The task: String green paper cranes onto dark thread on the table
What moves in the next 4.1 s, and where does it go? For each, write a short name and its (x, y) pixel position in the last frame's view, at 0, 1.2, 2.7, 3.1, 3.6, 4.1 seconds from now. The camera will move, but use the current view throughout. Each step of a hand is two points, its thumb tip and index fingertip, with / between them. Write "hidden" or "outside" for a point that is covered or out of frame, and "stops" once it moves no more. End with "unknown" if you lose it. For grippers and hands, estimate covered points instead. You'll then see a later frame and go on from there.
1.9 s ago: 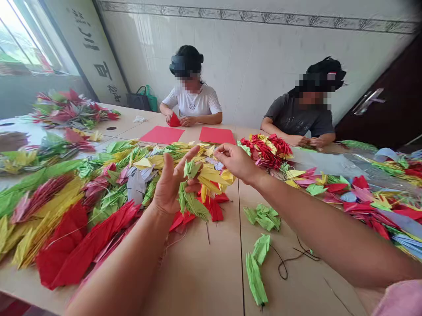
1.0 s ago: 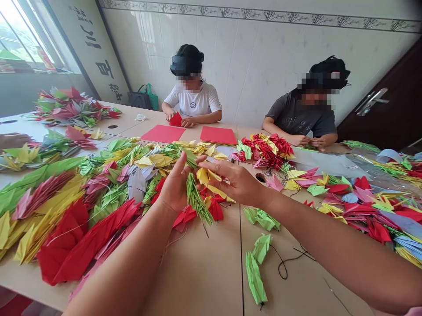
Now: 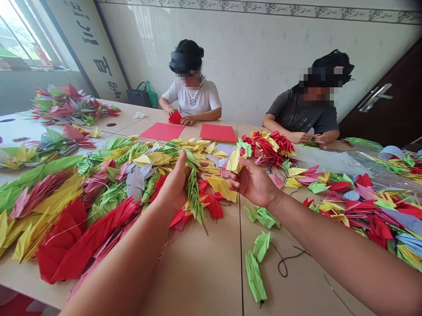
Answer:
string of green paper cranes: (194, 191) (193, 209) (224, 180) (178, 178) (213, 200) (315, 201)
bunch of yellow paper cranes: (233, 162) (211, 158) (231, 141) (214, 149) hidden hidden
left hand: (183, 150)/(207, 164) (216, 172)/(209, 175) (217, 185)/(223, 176) (173, 155)/(169, 155) (212, 163)/(212, 165) (314, 195)/(305, 199)
right hand: (235, 157)/(235, 167) (199, 175)/(209, 170) (219, 139)/(220, 144) (236, 219)/(215, 191) (214, 199)/(201, 185) (329, 191)/(319, 194)

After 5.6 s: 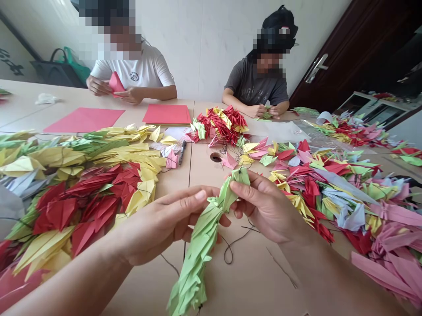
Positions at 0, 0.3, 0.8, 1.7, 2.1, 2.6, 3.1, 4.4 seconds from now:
string of green paper cranes: (201, 241) (204, 240) (188, 222) (171, 205) (207, 214) (189, 205) (185, 200) (161, 192)
left hand: (209, 191)/(224, 196) (224, 215)/(222, 197) (207, 180)/(210, 196) (174, 190)/(177, 143) (210, 213)/(221, 192) (197, 199)/(202, 194) (194, 188)/(184, 202) (166, 152)/(175, 166)
right hand: (230, 182)/(228, 184) (229, 181)/(232, 179) (224, 198)/(199, 175) (226, 202)/(218, 187) (214, 226)/(206, 202) (249, 195)/(241, 181) (290, 156)/(286, 148) (234, 270)/(232, 281)

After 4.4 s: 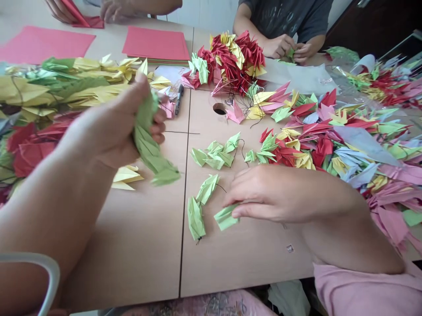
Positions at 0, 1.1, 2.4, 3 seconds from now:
string of green paper cranes: (150, 140) (186, 174) (158, 156) (209, 161)
small green paper crane stack: (226, 218) (219, 198) stops
small green paper crane stack: hidden hidden (247, 258) (196, 236)
left hand: (151, 86)/(165, 106) (207, 141)/(222, 140) (143, 81)/(168, 103) (208, 117)/(227, 128)
right hand: (233, 216)/(229, 225) (250, 126)/(254, 133) (258, 286)/(236, 253) (220, 149)/(232, 156)

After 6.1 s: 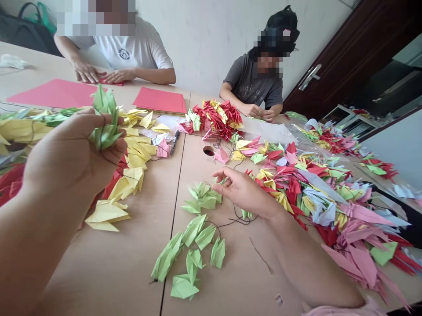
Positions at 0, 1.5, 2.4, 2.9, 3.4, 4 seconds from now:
string of green paper cranes: hidden (184, 166) (190, 177) (161, 158) (179, 161) (206, 186)
right hand: (211, 188)/(209, 183) (219, 173)/(215, 171) (256, 160)/(257, 161) unknown

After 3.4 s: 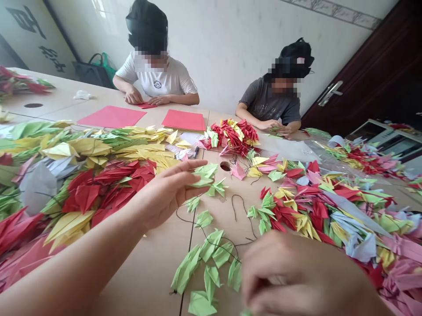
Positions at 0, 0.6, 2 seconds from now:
string of green paper cranes: (204, 176) (232, 200) (171, 142)
left hand: (199, 176)/(207, 162) (232, 202)/(233, 182) (167, 143)/(174, 132)
right hand: (251, 315)/(246, 315) (257, 190)/(260, 198) (246, 188)/(247, 189)

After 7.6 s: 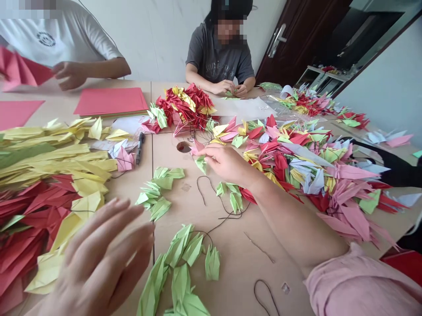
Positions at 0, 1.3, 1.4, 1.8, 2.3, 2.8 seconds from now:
string of green paper cranes: (155, 197) (147, 207) (146, 208) (141, 208) (146, 211) (152, 199)
right hand: (208, 158)/(196, 156) (184, 177)/(169, 173) (185, 180)/(168, 174) (182, 193)/(156, 192) (168, 199)/(140, 200) (185, 208)/(161, 211)

